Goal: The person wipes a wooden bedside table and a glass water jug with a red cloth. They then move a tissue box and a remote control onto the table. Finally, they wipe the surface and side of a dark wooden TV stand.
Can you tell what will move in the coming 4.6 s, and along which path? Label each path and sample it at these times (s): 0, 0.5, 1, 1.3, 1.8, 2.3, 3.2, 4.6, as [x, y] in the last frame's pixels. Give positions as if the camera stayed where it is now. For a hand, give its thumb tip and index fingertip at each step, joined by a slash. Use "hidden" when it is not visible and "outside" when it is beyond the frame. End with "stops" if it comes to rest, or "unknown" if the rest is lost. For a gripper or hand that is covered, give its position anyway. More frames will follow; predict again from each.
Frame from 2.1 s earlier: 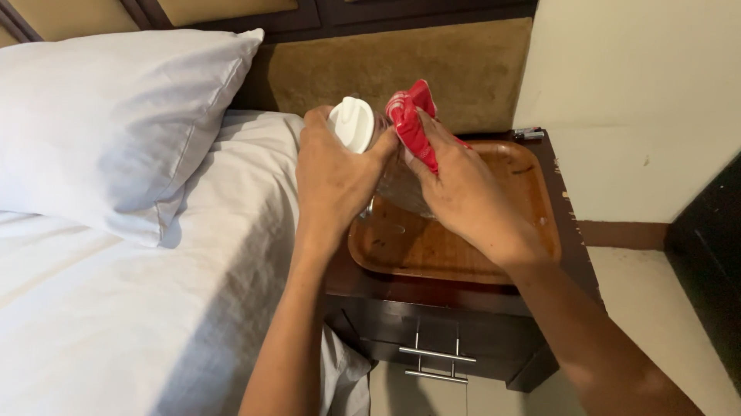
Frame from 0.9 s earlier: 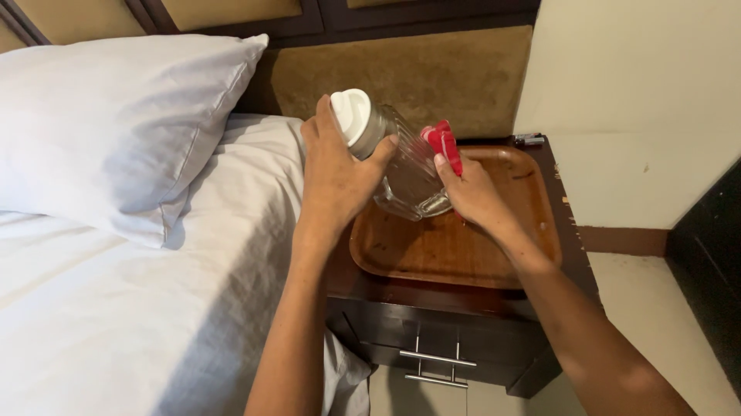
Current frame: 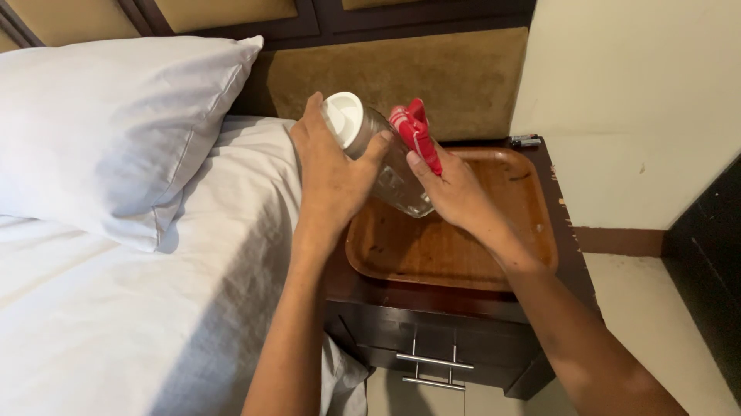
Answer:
glass water jug with white lid: [386, 158] [386, 159] [380, 157] [387, 150] [377, 146] [369, 139] [370, 122] [358, 115]
red cloth with white stripes: [417, 133] [423, 133] [412, 124] [424, 118] [435, 108] [437, 134] [429, 110] [421, 128]
left hand: [385, 138]/[312, 94] [385, 133]/[313, 94] [389, 126]/[322, 86] [399, 121]/[337, 65] [404, 112]/[363, 63] [399, 110]/[366, 62] [403, 151]/[354, 102] [401, 154]/[348, 138]
right hand: [411, 155]/[409, 130] [418, 150]/[409, 130] [405, 156]/[407, 118] [412, 149]/[420, 109] [432, 158]/[455, 100] [420, 154]/[435, 124] [413, 143]/[424, 106] [404, 136]/[405, 150]

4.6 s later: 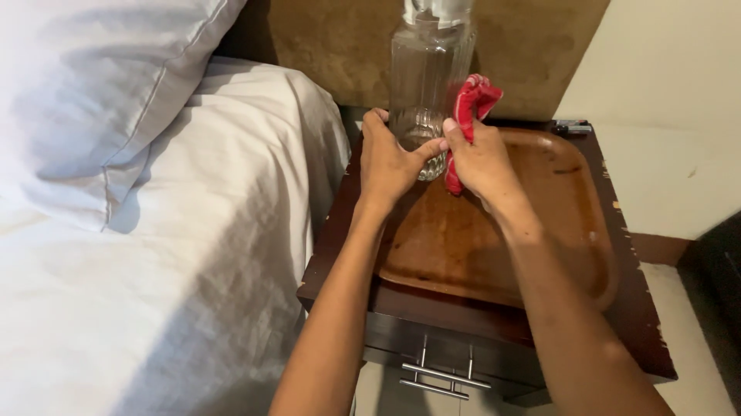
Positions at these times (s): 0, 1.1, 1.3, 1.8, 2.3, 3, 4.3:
glass water jug with white lid: [428, 87] [425, 94] [424, 97] [409, 89] stops
red cloth with white stripes: [470, 116] [464, 142] [463, 146] [471, 153] [463, 195] [473, 212] [440, 217]
left hand: [445, 142]/[385, 114] [439, 184]/[387, 136] [436, 190]/[392, 144] [438, 214]/[381, 165] [455, 253]/[447, 196] [487, 210]/[477, 178] [448, 227]/[437, 192]
right hand: [449, 122]/[445, 139] [447, 154]/[441, 158] [448, 162]/[441, 167] [498, 181]/[490, 140] [463, 257]/[464, 192] [489, 206]/[491, 178] [451, 225]/[452, 194]

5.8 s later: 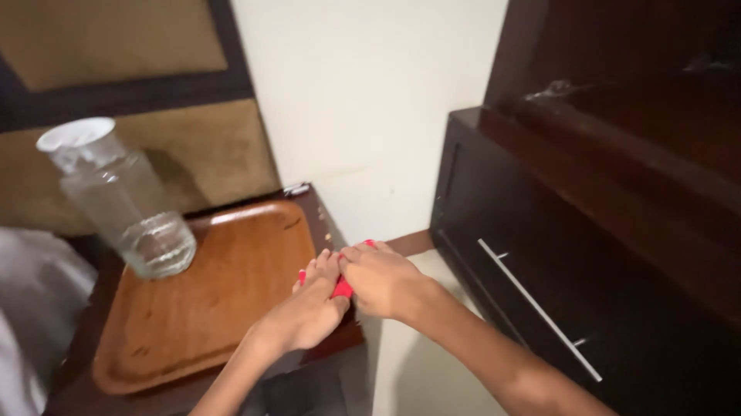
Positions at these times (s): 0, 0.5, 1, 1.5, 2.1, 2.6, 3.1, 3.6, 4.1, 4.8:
red cloth with white stripes: [340, 277] [584, 143] outside outside outside stops
black tissue box: hidden hidden outside outside outside outside outside [572, 130] [332, 207] [252, 257]
left hand: [342, 297]/[330, 252] [613, 175]/[588, 118] outside outside outside outside outside [571, 123]/[503, 84] [336, 194]/[278, 168] [255, 253]/[224, 231]
right hand: [364, 291]/[350, 270] [639, 170]/[621, 145] outside outside outside outside outside [545, 123]/[578, 107] [329, 196]/[356, 174] [259, 250]/[280, 224]

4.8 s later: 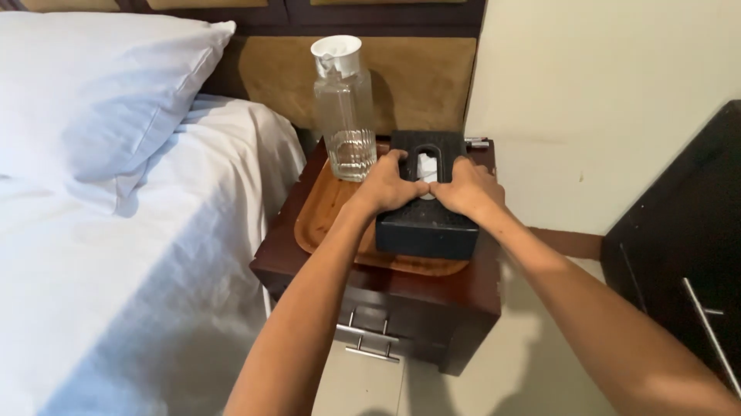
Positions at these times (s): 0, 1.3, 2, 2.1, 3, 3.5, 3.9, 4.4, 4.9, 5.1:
red cloth with white stripes: outside outside outside outside outside outside outside [494, 108] [443, 125] [446, 132]
left hand: [426, 188]/[403, 153] [428, 192]/[408, 158] [432, 187]/[420, 162] [448, 184]/[433, 158] outside outside outside [471, 123]/[474, 105] [433, 151]/[439, 134] [433, 157]/[440, 140]
right hand: [430, 188]/[459, 170] [433, 189]/[459, 164] [441, 184]/[457, 167] [451, 185]/[466, 165] outside outside outside [512, 134]/[513, 94] [457, 150]/[450, 128] [457, 158]/[452, 136]

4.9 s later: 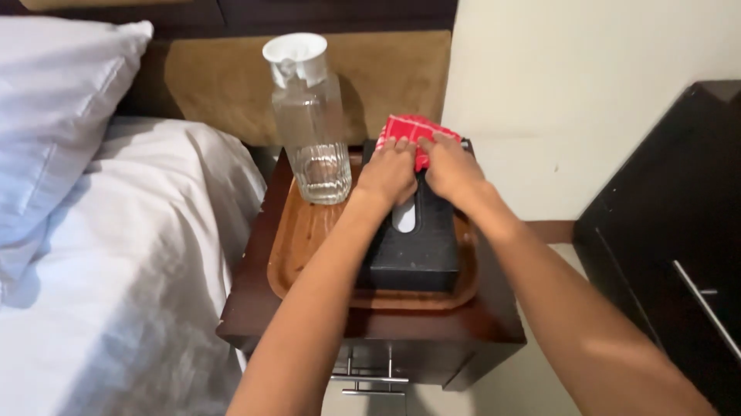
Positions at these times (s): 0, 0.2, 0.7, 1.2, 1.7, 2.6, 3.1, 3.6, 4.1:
red cloth with white stripes: [413, 141] [418, 149] [426, 187] [435, 227] [411, 247] [403, 250] [410, 248] [410, 247] [401, 250]
left hand: [405, 171]/[409, 148] [407, 178]/[411, 155] [415, 221]/[415, 199] [428, 262]/[425, 226] [394, 295]/[387, 248] [379, 297]/[381, 252] [375, 285]/[388, 246] [375, 281]/[392, 243] [377, 274]/[389, 234]
right hand: [435, 167]/[422, 139] [437, 177]/[425, 148] [441, 222]/[437, 184] [443, 268]/[449, 223] [407, 298]/[407, 244] [400, 298]/[399, 253] [397, 294]/[397, 251] [406, 308]/[400, 249] [387, 296]/[394, 261]

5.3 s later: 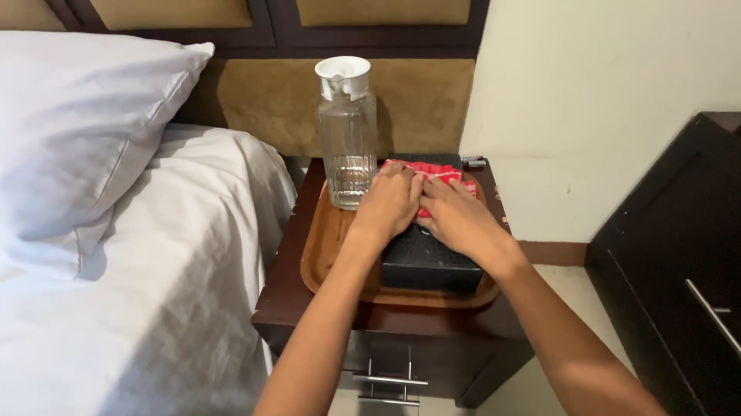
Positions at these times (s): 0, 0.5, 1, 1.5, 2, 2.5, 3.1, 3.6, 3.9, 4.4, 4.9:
red cloth with white stripes: [426, 183] [422, 173] [430, 175] [427, 195] [441, 211] [612, 208] outside hidden hidden hidden hidden
left hand: [418, 178]/[411, 179] [419, 172]/[410, 170] [429, 178]/[425, 168] [431, 208]/[422, 195] [460, 253]/[433, 195] [546, 232]/[576, 180] outside outside unknown
right hand: [419, 223]/[416, 202] [427, 203]/[422, 180] [433, 208]/[430, 181] [442, 232]/[430, 211] [458, 241]/[439, 207] [624, 248]/[596, 194] outside unknown

